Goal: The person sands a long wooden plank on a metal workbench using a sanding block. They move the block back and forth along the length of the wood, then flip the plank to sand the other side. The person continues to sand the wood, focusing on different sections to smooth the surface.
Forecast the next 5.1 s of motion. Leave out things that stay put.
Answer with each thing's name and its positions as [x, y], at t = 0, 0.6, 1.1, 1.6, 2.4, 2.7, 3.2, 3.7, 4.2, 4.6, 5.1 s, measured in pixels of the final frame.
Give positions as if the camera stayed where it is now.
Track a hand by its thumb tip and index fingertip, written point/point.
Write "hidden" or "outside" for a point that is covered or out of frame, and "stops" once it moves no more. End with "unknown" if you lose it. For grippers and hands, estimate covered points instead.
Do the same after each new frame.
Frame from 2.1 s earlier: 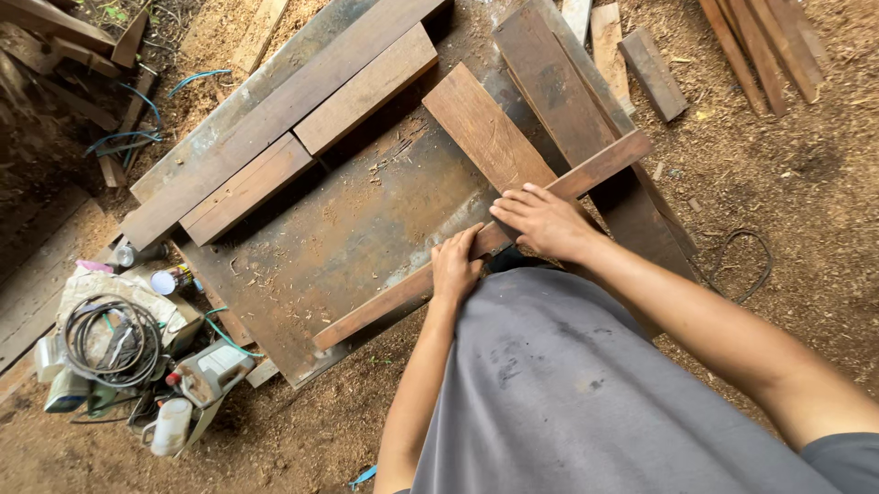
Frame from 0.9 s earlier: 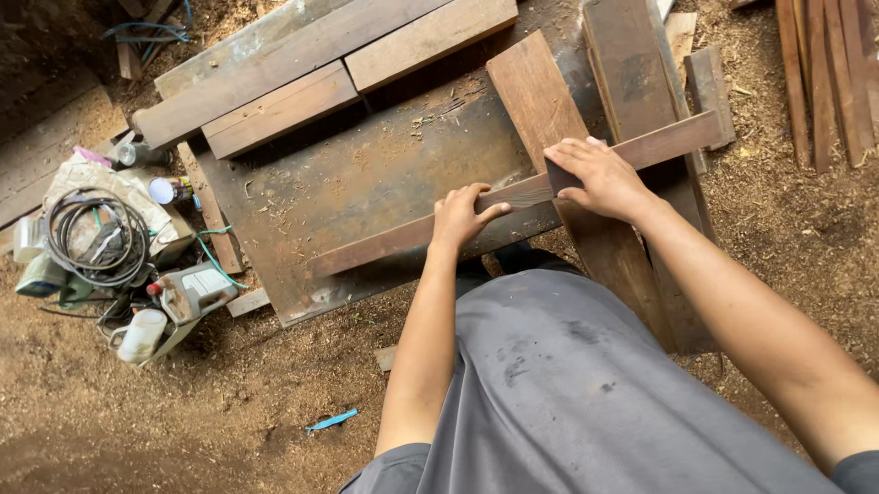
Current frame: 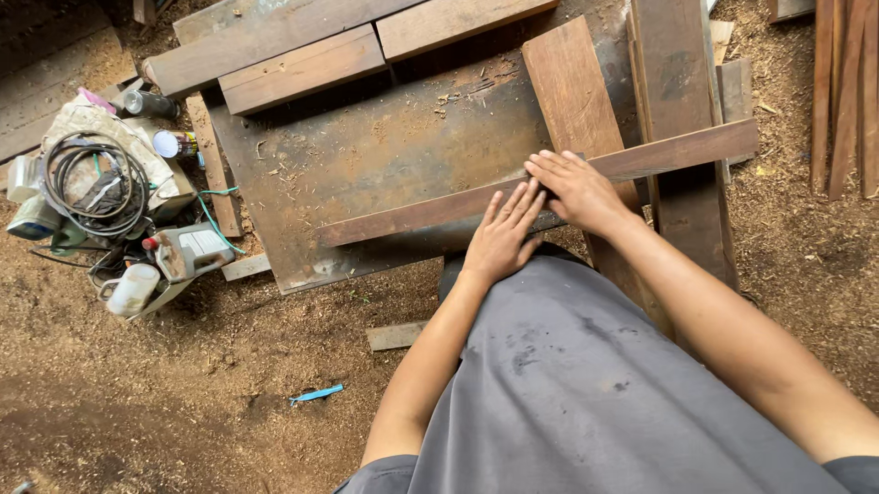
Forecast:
long narrow wooden plank: [541, 187] [549, 184] [533, 187] [514, 195] [522, 189] [524, 201] [495, 194] [483, 174] [476, 173] [485, 193] [496, 202]
dark sanding block: [544, 189] [529, 184] [501, 188] [473, 204] [423, 213] [445, 222] [421, 216] [410, 197] [405, 196] [441, 207] [523, 199]
left hand: [539, 240]/[535, 189] [536, 247]/[527, 191] [518, 246]/[505, 194] [469, 260]/[471, 210] [417, 253]/[418, 222] [406, 262]/[398, 232] [398, 244]/[382, 202] [394, 220]/[398, 187] [393, 223]/[397, 182] [429, 237]/[424, 181] [501, 234]/[503, 175]
right hand: [545, 204]/[527, 161] [541, 206]/[523, 160] [518, 208]/[497, 169] [488, 225]/[469, 182] [437, 231]/[419, 191] [451, 237]/[435, 196] [436, 235]/[415, 195] [423, 220]/[415, 174] [421, 220]/[407, 173] [458, 226]/[441, 180] [539, 220]/[517, 167]

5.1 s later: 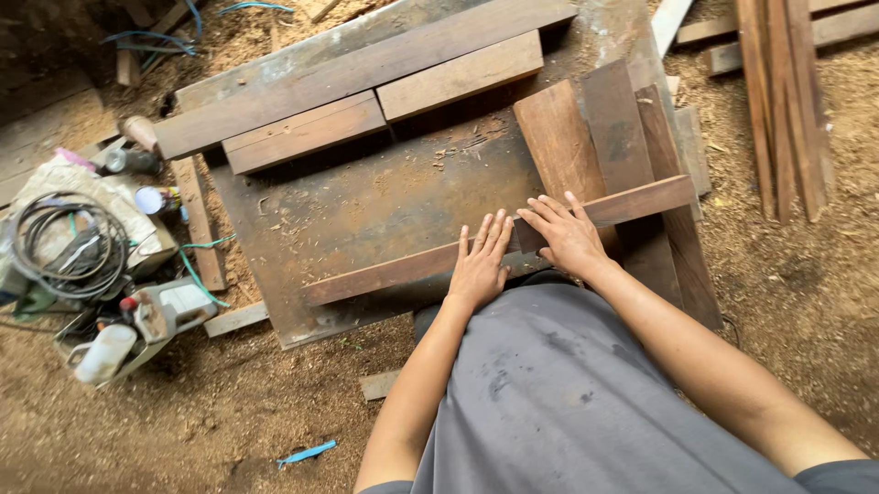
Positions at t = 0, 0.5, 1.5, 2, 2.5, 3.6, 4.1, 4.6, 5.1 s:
long narrow wooden plank: [503, 240] [510, 237] [521, 229] [521, 230] [519, 228] [483, 255] [399, 245] [386, 238] [416, 229]
dark sanding block: [527, 236] [527, 233] [524, 231] [524, 230] [525, 227] [515, 255] [417, 246] [411, 244] [420, 236]
left hand: [509, 269]/[508, 216] [520, 270]/[511, 213] [491, 257]/[495, 222] [495, 255]/[498, 218] [490, 254]/[495, 218] [442, 270]/[457, 242] [404, 256]/[408, 236] [395, 253]/[406, 223] [369, 248]/[376, 208]
right hand: [542, 254]/[521, 208] [547, 248]/[525, 207] [540, 245]/[517, 208] [519, 252]/[518, 199] [528, 248]/[518, 199] [509, 275]/[510, 236] [406, 261]/[424, 222] [403, 264]/[417, 225] [413, 253]/[425, 221]

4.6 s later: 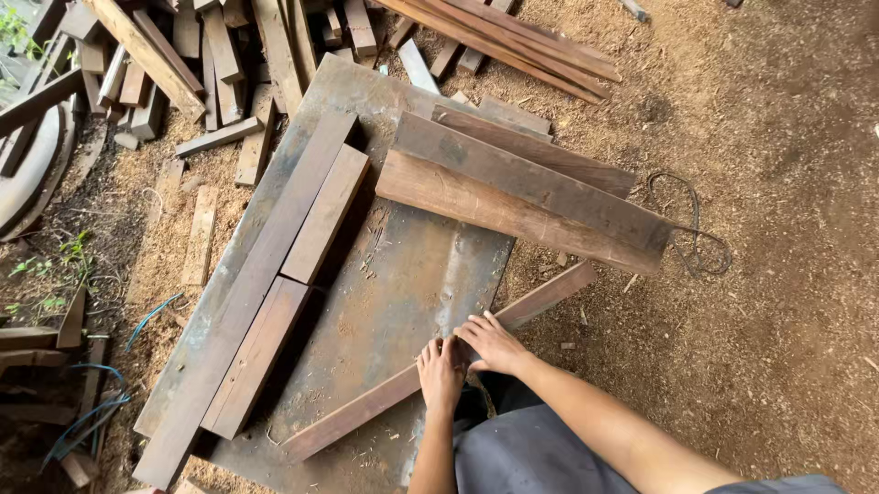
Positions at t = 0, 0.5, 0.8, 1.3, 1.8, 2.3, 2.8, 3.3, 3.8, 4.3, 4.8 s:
long narrow wooden plank: [444, 361] [460, 333] [457, 333] [447, 325] [440, 327] [452, 331] [479, 333] [503, 349] [508, 356] [503, 332] [506, 278]
dark sanding block: [466, 350] [467, 337] [468, 330] [461, 322] [448, 325] [461, 325] [510, 318] [542, 328] [532, 325] [520, 300] [519, 246]
left hand: [461, 366]/[450, 333] [437, 380]/[419, 342] [441, 385]/[427, 346] [432, 374]/[413, 343] [426, 380]/[401, 340] [431, 389]/[408, 346] [449, 367]/[433, 336] [511, 351]/[508, 332] [512, 367]/[501, 342] [506, 349]/[489, 326] [510, 297]/[491, 276]
right hand: [473, 371]/[458, 331] [473, 354]/[461, 322] [481, 344]/[464, 322] [478, 327]/[448, 304] [465, 327]/[435, 309] [478, 334]/[448, 306] [526, 330]/[496, 299] [562, 341]/[529, 315] [554, 332]/[518, 312] [540, 310]/[503, 290] [541, 253]/[496, 237]

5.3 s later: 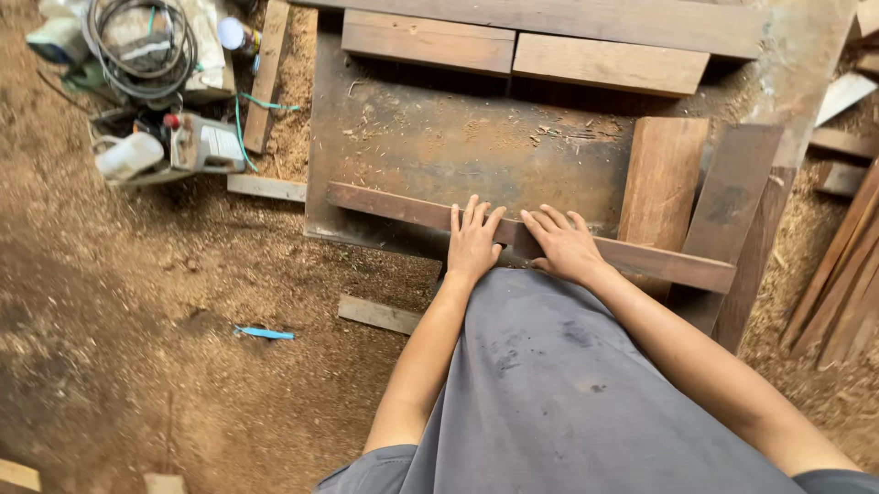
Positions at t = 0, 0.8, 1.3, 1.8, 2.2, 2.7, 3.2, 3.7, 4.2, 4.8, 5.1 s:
long narrow wooden plank: [527, 236] [528, 222] [515, 211] [513, 211] [506, 228] [529, 239] [510, 254] [510, 250] [514, 246] [527, 262] [521, 249]
dark sanding block: [527, 239] [533, 223] [510, 211] [465, 207] [432, 214] [435, 220] [378, 225] [375, 221] [418, 232] [409, 232] [423, 235]
left hand: [497, 247]/[502, 208] [489, 234]/[499, 194] [499, 216]/[498, 189] [461, 230]/[455, 196] [415, 241]/[404, 204] [391, 244]/[394, 208] [364, 247]/[360, 210] [362, 247]/[353, 206] [379, 286]/[391, 240] [377, 276]/[388, 230] [400, 263]/[407, 221]
right hand: [537, 265]/[525, 212] [541, 247]/[535, 193] [515, 236]/[511, 180] [471, 231]/[459, 177] [441, 239]/[434, 188] [445, 240]/[441, 193] [378, 242]/[373, 195] [382, 240]/[376, 192] [425, 252]/[423, 207] [414, 252]/[413, 209] [433, 252]/[425, 207]

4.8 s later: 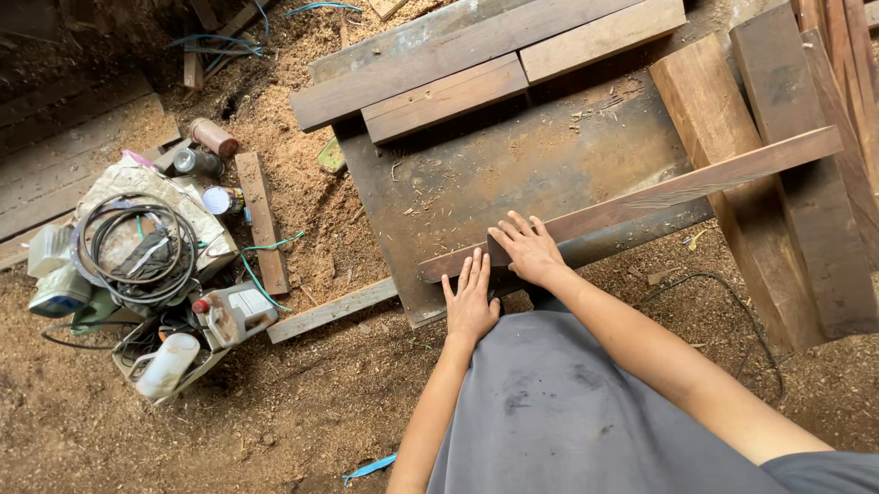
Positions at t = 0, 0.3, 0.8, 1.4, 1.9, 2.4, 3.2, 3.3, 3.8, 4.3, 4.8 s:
long narrow wooden plank: [629, 206] [617, 199] [628, 191] [631, 190] [618, 193] [612, 193] [612, 194] [614, 196] [623, 192] [640, 176] [613, 183]
dark sanding block: [499, 250] [514, 244] [569, 215] [644, 188] [665, 175] [631, 187] [667, 155] [668, 161] [666, 158] [675, 146] [676, 142]
left hand: [494, 303]/[485, 255] [512, 278]/[503, 233] [592, 248]/[570, 195] [640, 222]/[625, 170] [636, 217]/[619, 169] [626, 217]/[612, 170] [631, 215]/[618, 171] [623, 212]/[614, 183] [628, 210]/[611, 186] [647, 199]/[633, 165] [611, 199]/[609, 169]
right hand: [513, 265]/[493, 226] [530, 254]/[503, 218] [579, 236]/[558, 196] [659, 197]/[635, 168] [675, 195]/[667, 153] [643, 204]/[629, 162] [675, 168]/[670, 161] [672, 169]/[666, 164] [670, 168]/[664, 162] [688, 157]/[680, 142] [665, 158]/[659, 139]

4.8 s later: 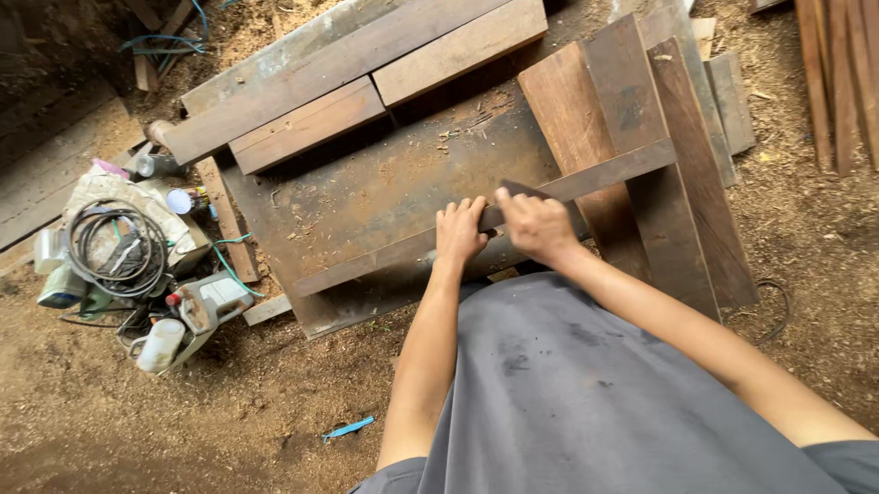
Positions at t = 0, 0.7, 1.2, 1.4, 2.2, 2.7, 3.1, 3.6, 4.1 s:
long narrow wooden plank: [488, 218] [486, 215] [475, 238] [487, 231] [481, 241] [462, 250] [465, 250] [473, 244] [477, 246]
dark sanding block: [519, 192] [518, 191] [501, 202] [472, 209] [424, 243] [391, 257] [412, 265] [365, 274] [380, 273]
left hand: [486, 235]/[483, 205] [487, 233]/[470, 210] [477, 261]/[454, 216] [473, 268]/[436, 225] [396, 314]/[371, 277] [357, 314]/[334, 284] [353, 313]/[330, 286] [340, 306]/[337, 293] [347, 300]/[335, 283]
right hand: [508, 209]/[501, 189] [505, 215]/[499, 187] [490, 217]/[483, 193] [463, 228]/[455, 212] [412, 254]/[419, 251] [383, 270]/[387, 264] [396, 274]/[404, 267] [358, 288]/[359, 278] [370, 289]/[376, 283]

